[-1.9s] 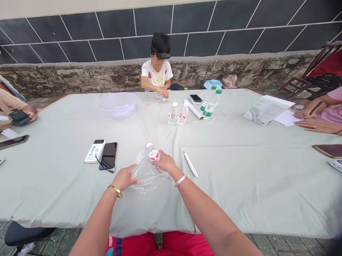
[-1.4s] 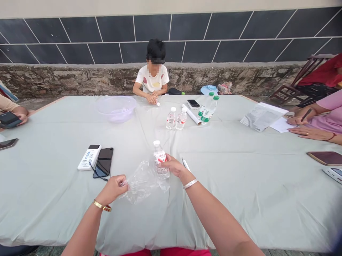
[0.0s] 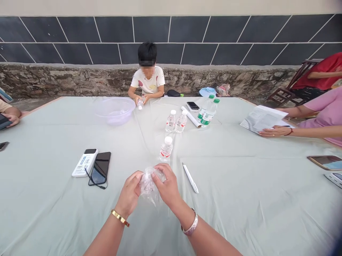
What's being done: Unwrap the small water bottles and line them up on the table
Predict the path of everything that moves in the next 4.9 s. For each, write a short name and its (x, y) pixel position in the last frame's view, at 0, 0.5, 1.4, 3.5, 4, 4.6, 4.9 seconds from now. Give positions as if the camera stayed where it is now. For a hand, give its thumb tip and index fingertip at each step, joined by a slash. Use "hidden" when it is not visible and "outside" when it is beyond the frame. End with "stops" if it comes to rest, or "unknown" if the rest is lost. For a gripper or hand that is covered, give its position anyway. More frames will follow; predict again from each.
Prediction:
small water bottle with red label: (166, 149) (167, 151) (161, 128) (159, 124) stops
small water bottle with red label: (141, 103) (141, 103) (141, 103) hidden (160, 215) (179, 236) (176, 240)
white utility knife: (190, 178) (190, 178) (190, 178) (190, 178) (190, 178) (176, 166) (176, 163)
clear plastic wrap: (150, 185) (134, 176) (123, 111) hidden hidden hidden hidden
clear plastic wrap: hidden hidden (147, 107) hidden (158, 181) (168, 183) (166, 182)
left hand: (144, 174)/(145, 180) (133, 170)/(129, 171) (122, 111)/(115, 111) (144, 189)/(145, 192) (155, 182)/(152, 179) (158, 186)/(154, 179) (157, 184)/(156, 183)
right hand: (152, 175)/(150, 171) (164, 159)/(171, 152) (159, 137)/(165, 132) unknown

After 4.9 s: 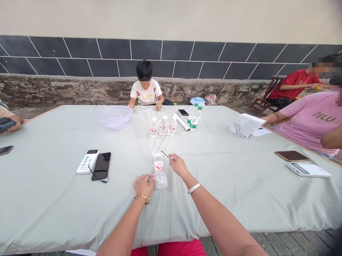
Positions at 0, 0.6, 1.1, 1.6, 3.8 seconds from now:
small water bottle with red label: (159, 171) (159, 173) (159, 169) (159, 172) (142, 170)
white utility knife: (168, 157) (168, 168) (185, 175) hidden (186, 172)
clear plastic wrap: (160, 174) (159, 175) (159, 172) (159, 175) (151, 176)
right hand: (170, 158)/(167, 157) (171, 170)/(167, 169) (187, 175)/(183, 174) (165, 167)/(167, 166) (145, 166)/(149, 160)

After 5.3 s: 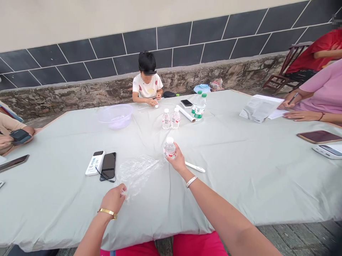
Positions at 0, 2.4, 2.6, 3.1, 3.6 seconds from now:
small water bottle with red label: (170, 150) (155, 118) stops
clear plastic wrap: (136, 175) (146, 167) (141, 157) (120, 116) (120, 116)
left hand: (120, 196)/(124, 193) (146, 165)/(144, 165) (142, 155)/(141, 155) (120, 115)/(119, 115) (147, 172)/(150, 173)
right hand: (167, 156)/(174, 142) (153, 125)/(159, 122) (154, 134)/(157, 129) (153, 142)/(151, 140) (153, 152)/(150, 150)

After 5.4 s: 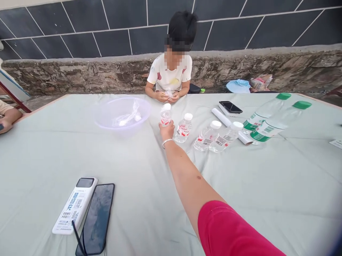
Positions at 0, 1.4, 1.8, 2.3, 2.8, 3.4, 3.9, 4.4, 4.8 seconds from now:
small water bottle with red label: (166, 117) outside outside outside outside outside outside outside outside
clear plastic wrap: (166, 117) outside outside outside outside outside outside outside outside
right hand: (159, 124)/(169, 121) outside outside outside/(214, 242) outside outside outside outside outside/(199, 251)

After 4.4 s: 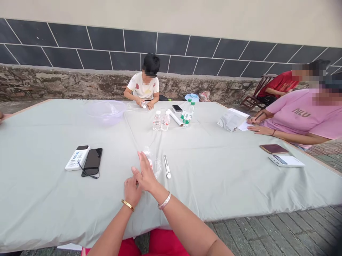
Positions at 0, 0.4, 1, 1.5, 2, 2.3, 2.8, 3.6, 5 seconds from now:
small water bottle with red label: (148, 162) (147, 167) (126, 168) (128, 171) (134, 167) (136, 166) (148, 160) (154, 147) (155, 147)
clear plastic wrap: (151, 164) (147, 162) (141, 174) (142, 168) (133, 172) (129, 168) (127, 166) (136, 184) (139, 178)
left hand: (142, 180)/(142, 177) (148, 170)/(149, 165) (131, 167)/(124, 162) (122, 165)/(121, 167) (120, 167)/(120, 169) (122, 165)/(119, 167) (112, 171)/(112, 169) (122, 201)/(125, 196) (138, 180)/(136, 176)
right hand: (136, 168)/(141, 154) (150, 174)/(151, 164) (147, 175)/(148, 166) (140, 167)/(139, 165) (129, 167)/(139, 155) (132, 163)/(140, 154) (147, 163)/(149, 148) (152, 152)/(159, 139) (139, 176)/(134, 176)

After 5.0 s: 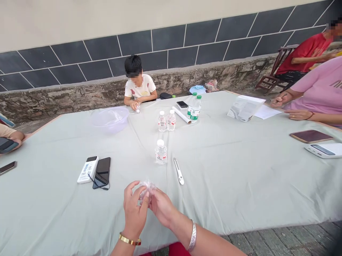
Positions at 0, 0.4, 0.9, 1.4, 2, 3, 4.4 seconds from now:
small water bottle with red label: (161, 152) (161, 152) (155, 138) (154, 125) stops
small water bottle with red label: (137, 108) (137, 108) (137, 108) (137, 108) (137, 108) (137, 108) (116, 130)
clear plastic wrap: (146, 191) (144, 186) (142, 182) (130, 144) (115, 115) hidden hidden
left hand: (147, 192)/(145, 187) (140, 187)/(141, 183) (139, 181)/(140, 180) (127, 143)/(123, 143) (127, 138)/(128, 140) (131, 214)/(130, 198) unknown
right hand: (147, 188)/(142, 188) (158, 176)/(158, 169) (154, 147)/(158, 143) (155, 135)/(161, 131) (151, 147)/(151, 140) (147, 167)/(146, 161) (142, 161)/(146, 153)

